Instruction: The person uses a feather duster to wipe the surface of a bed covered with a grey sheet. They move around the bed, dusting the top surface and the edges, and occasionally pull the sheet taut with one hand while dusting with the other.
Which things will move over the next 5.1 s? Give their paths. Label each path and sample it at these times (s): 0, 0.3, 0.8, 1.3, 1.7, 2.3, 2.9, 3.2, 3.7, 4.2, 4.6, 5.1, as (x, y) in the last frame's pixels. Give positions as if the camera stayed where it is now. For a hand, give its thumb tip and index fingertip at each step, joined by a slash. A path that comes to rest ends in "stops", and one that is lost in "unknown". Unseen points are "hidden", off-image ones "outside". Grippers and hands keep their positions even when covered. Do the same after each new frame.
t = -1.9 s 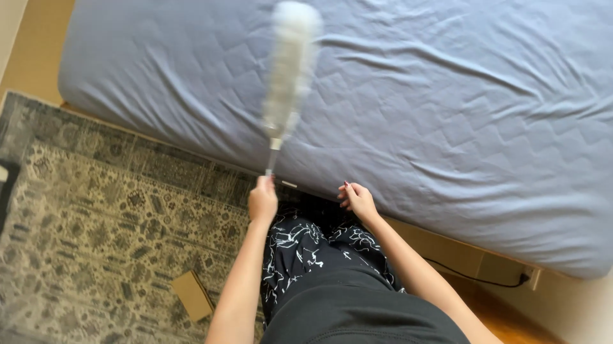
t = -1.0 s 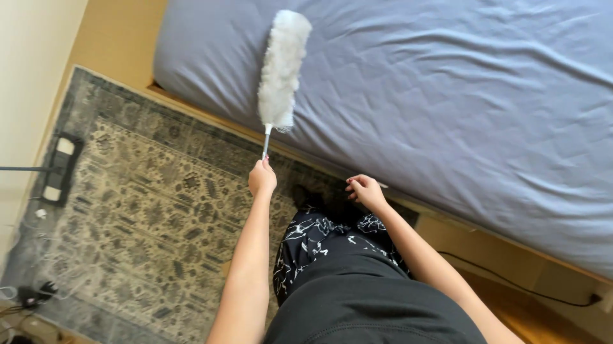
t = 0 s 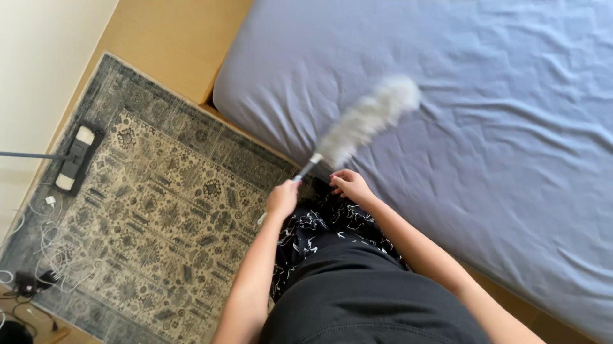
white fluffy feather duster: (347, 136) (236, 78) (263, 73) (291, 73) (267, 38) (221, 5) (349, 62) (362, 106) outside (328, 58) outside (331, 22)
left hand: (298, 181)/(295, 187) (239, 141)/(246, 152) (202, 133)/(207, 138) (203, 111)/(210, 110) (183, 77)/(193, 79) (126, 29)/(140, 28) outside outside outside outside outside outside
right hand: (334, 177)/(333, 177) (338, 154)/(336, 155) (241, 117)/(243, 115) (224, 100)/(217, 103) (201, 75)/(199, 77) (146, 20)/(153, 19) (304, 75)/(306, 75) (321, 98)/(325, 97) outside (297, 32)/(303, 40) outside outside/(281, 8)

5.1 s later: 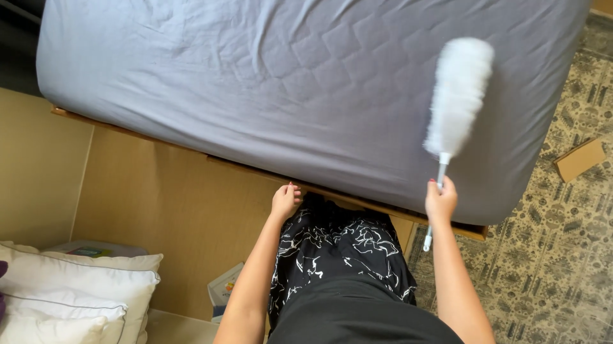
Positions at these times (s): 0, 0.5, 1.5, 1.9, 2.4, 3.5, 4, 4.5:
white fluffy feather duster: (453, 122) (277, 165) (484, 151) (317, 208) (366, 109) (209, 90) (272, 67) (220, 87)
left hand: (291, 183)/(298, 188) (283, 184)/(295, 188) (405, 188)/(406, 189) (349, 202)/(340, 211) (386, 165)/(389, 164) (271, 120)/(282, 123) (301, 127)/(307, 134) (259, 137)/(268, 144)
right hand: (432, 181)/(440, 175) (337, 203)/(327, 190) (462, 208)/(458, 212) (374, 224)/(374, 222) (389, 198)/(391, 186) (281, 122)/(284, 127) (303, 138)/(303, 132) (267, 158)/(267, 160)

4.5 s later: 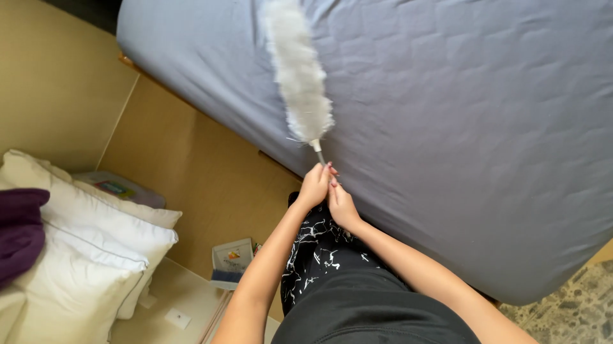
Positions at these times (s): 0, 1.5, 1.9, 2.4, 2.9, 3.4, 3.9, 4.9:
white fluffy feather duster: (306, 100) (305, 140) (363, 105) (181, 130) (300, 53) (186, 143) (283, 54) (231, 55)
left hand: (329, 166)/(333, 173) (345, 206)/(351, 203) (357, 161)/(357, 172) (246, 150)/(257, 152) (304, 130)/(308, 139) (230, 153)/(239, 162) (309, 132)/(327, 140) (303, 109)/(316, 111)
right hand: (329, 186)/(325, 185) (353, 221)/(354, 229) (353, 177)/(345, 200) (252, 159)/(262, 167) (294, 153)/(300, 144) (256, 180)/(263, 176) (318, 175)/(322, 166) (309, 122)/(303, 113)

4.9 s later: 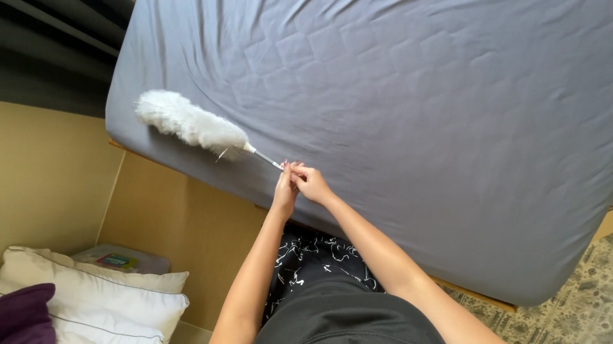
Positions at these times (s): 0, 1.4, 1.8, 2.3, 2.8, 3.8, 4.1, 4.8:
white fluffy feather duster: (213, 132) (186, 94) (107, 164) (173, 90) (152, 121) (283, 142) (420, 194) (231, 160)
left hand: (287, 165)/(299, 163) (228, 165)/(236, 179) (194, 190)/(206, 195) (206, 165)/(215, 176) (211, 186)/(220, 196) (260, 189)/(261, 164) (277, 189)/(269, 154) (274, 196)/(274, 196)
right hand: (295, 175)/(288, 168) (218, 174)/(216, 166) (179, 201)/(176, 195) (202, 173)/(200, 170) (209, 196)/(207, 188) (320, 228)/(318, 220) (360, 237)/(358, 233) (274, 225)/(275, 220)

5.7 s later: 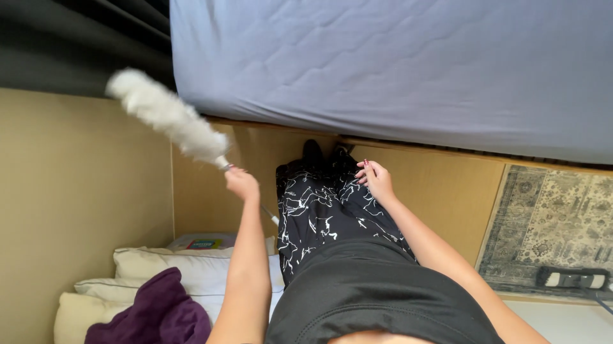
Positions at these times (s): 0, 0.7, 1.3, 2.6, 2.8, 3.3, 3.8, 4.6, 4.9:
white fluffy feather duster: (192, 134) (395, 151) (328, 96) (523, 197) (504, 107) (514, 151) (490, 152) (355, 55) (490, 172)
left hand: (232, 167)/(238, 169) (349, 168)/(342, 166) (324, 151)/(317, 146) (470, 185)/(468, 178) (460, 144)/(448, 142) (462, 151)/(449, 148) (439, 162)/(427, 159) (362, 107)/(357, 116) (445, 166)/(434, 169)
right hand: (367, 163)/(359, 165) (383, 188)/(378, 189) (416, 192)/(410, 192) (435, 202)/(429, 202) (440, 202)/(434, 201) (452, 185)/(446, 181) (442, 184)/(435, 181) (443, 186)/(435, 185) (439, 177)/(431, 174)

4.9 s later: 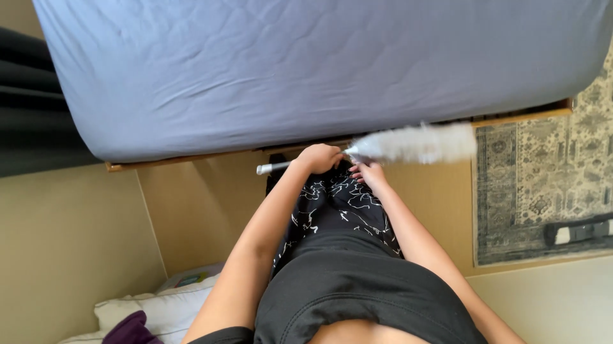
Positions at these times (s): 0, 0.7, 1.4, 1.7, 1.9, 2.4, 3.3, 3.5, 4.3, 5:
white fluffy feather duster: (388, 147) (274, 134) (105, 84) (157, 82) (99, 115) (129, 66) (137, 80) (97, 63) (202, 15) outside
left hand: (342, 153)/(338, 158) (232, 166)/(230, 171) (130, 122)/(143, 123) (185, 131)/(192, 129) (161, 148)/(169, 147) (168, 121)/(167, 123) (139, 158)/(150, 166) (125, 148)/(139, 160) (90, 96)/(106, 101) (10, 24)/(26, 34)
right hand: (359, 163)/(354, 162) (336, 147)/(332, 147) (153, 168)/(155, 169) (184, 158)/(188, 173) (172, 167)/(181, 176) (163, 146)/(167, 158) (139, 171)/(135, 180) (118, 153)/(117, 161) (187, 96)/(200, 84) (41, 86)/(54, 71)

